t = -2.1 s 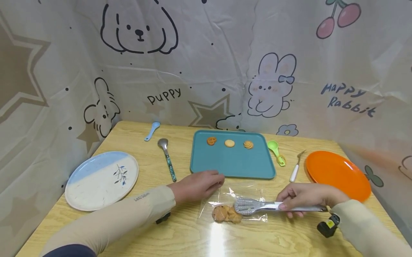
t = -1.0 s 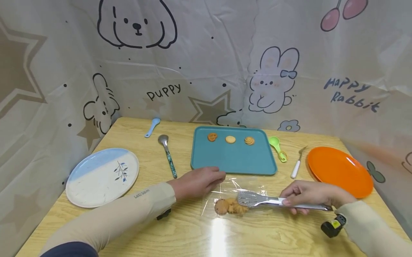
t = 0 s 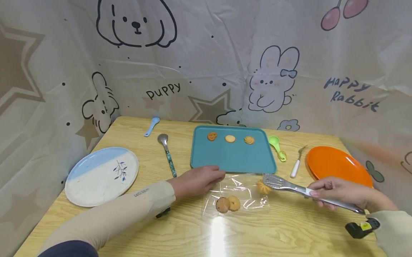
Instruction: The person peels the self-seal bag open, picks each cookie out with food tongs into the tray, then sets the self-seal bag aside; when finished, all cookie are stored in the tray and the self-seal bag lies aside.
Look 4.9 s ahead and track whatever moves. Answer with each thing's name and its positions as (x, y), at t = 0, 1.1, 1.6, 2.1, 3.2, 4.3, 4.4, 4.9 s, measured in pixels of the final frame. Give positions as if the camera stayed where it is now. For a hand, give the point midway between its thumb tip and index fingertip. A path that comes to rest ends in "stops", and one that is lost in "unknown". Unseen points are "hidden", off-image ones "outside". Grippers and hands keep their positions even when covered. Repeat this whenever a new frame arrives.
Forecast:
metal food tongs: (308, 192) (242, 158) (248, 153) (293, 158) (283, 198) (286, 193) (290, 193) (313, 184)
golden flower-shaped cookie: (263, 187) (210, 156) stops
pale yellow swirl cookie: (234, 203) (234, 203) (234, 203) (234, 203) (234, 203) (239, 192) (242, 189) (263, 173)
right hand: (308, 194) (242, 161) (248, 157) (294, 163) (286, 200) (287, 195) (291, 194) (312, 186)

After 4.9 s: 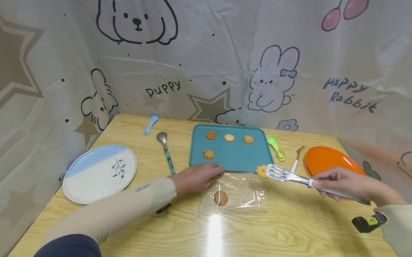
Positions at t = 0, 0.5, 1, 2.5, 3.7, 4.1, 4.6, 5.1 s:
metal food tongs: (312, 183) (277, 158) (263, 156) (311, 186) (262, 193) (258, 195) (281, 195) (311, 176)
pale yellow swirl cookie: (263, 171) (243, 147) (232, 147) (231, 153) stops
round brown chocolate chip cookie: (221, 198) (221, 198) (221, 198) (221, 198) (221, 198) (219, 195) (237, 189) (268, 159)
right hand: (310, 185) (275, 163) (265, 159) (309, 188) (265, 196) (261, 196) (282, 196) (308, 180)

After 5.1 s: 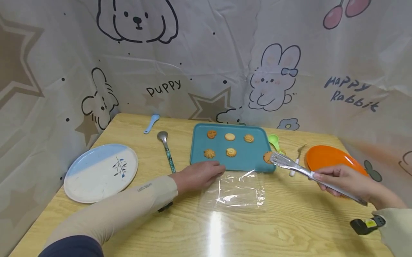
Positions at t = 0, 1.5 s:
metal food tongs: (312, 176) (297, 166)
round brown chocolate chip cookie: (269, 158) (249, 155)
right hand: (309, 180) (293, 170)

